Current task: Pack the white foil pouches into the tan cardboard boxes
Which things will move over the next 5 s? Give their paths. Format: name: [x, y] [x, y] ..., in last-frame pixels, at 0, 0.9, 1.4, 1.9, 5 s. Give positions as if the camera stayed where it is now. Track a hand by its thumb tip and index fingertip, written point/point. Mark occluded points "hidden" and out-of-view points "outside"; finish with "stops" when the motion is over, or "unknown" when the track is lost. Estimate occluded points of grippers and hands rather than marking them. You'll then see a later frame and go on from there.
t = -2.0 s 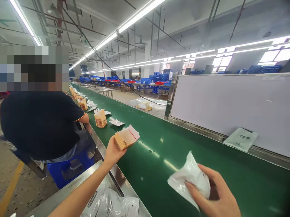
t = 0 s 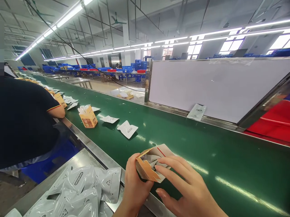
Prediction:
white foil pouch: [128, 129] [128, 129] [128, 129] [140, 135] hidden
left hand: [149, 175]/[141, 156] [121, 162]/[121, 153] [102, 132]/[84, 130] [105, 131]/[95, 126] [78, 126]/[65, 128]

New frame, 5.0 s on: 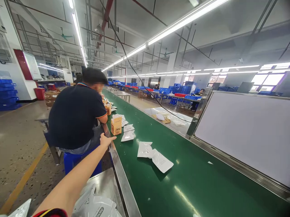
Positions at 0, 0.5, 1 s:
tan cardboard box: [116, 125] [118, 128] [153, 185]
left hand: [115, 137]/[105, 134] [118, 127]/[113, 126] [146, 188]/[142, 163]

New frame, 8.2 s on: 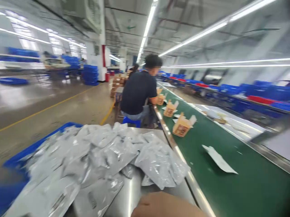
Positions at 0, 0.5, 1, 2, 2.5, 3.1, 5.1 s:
tan cardboard box: [183, 125] [183, 125] [187, 136] [233, 196] outside hidden hidden
white foil pouch: [219, 159] [219, 159] [234, 178] outside hidden hidden hidden
right hand: outside [239, 169]/[252, 171] [254, 184]/[256, 179] [265, 216]/[251, 177] unknown

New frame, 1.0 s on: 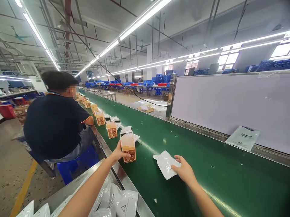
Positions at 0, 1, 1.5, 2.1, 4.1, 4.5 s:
tan cardboard box: [129, 149] [169, 195] outside hidden hidden hidden
white foil pouch: [167, 164] [216, 194] outside hidden hidden hidden
left hand: [131, 155]/[124, 139] [160, 194]/[163, 179] outside/[168, 190] [120, 162]/[115, 153] [139, 192]/[140, 176] [115, 149]/[107, 142]
right hand: [173, 165]/[173, 156] outside/[156, 202] outside [178, 175]/[180, 164] unknown

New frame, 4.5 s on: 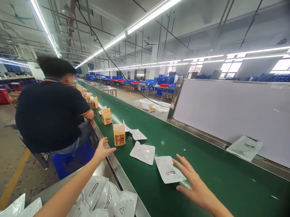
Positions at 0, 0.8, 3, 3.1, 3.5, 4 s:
tan cardboard box: [119, 135] [151, 166] hidden hidden hidden hidden
white foil pouch: [169, 169] [193, 164] hidden hidden hidden hidden
tan cardboard box: [106, 116] [106, 116] [122, 131] [132, 138] [164, 189] [176, 194]
white foil pouch: [143, 153] hidden hidden hidden [179, 185] [170, 184]
left hand: [116, 147]/[107, 138] [140, 173]/[141, 154] [124, 138]/[118, 129] [128, 149]/[127, 136] [141, 184]/[150, 162] [149, 185]/[156, 168]
right hand: [184, 185]/[176, 162] [188, 171]/[209, 169] unknown

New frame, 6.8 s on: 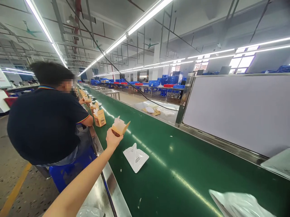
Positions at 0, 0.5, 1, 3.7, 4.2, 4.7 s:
tan cardboard box: [100, 118] [100, 118] [100, 118] [149, 171] [178, 214] outside
white foil pouch: [156, 166] [156, 166] [156, 166] [192, 184] [171, 181] outside
left hand: [120, 132]/[112, 128] outside/[164, 195] outside [141, 180]/[141, 159] unknown

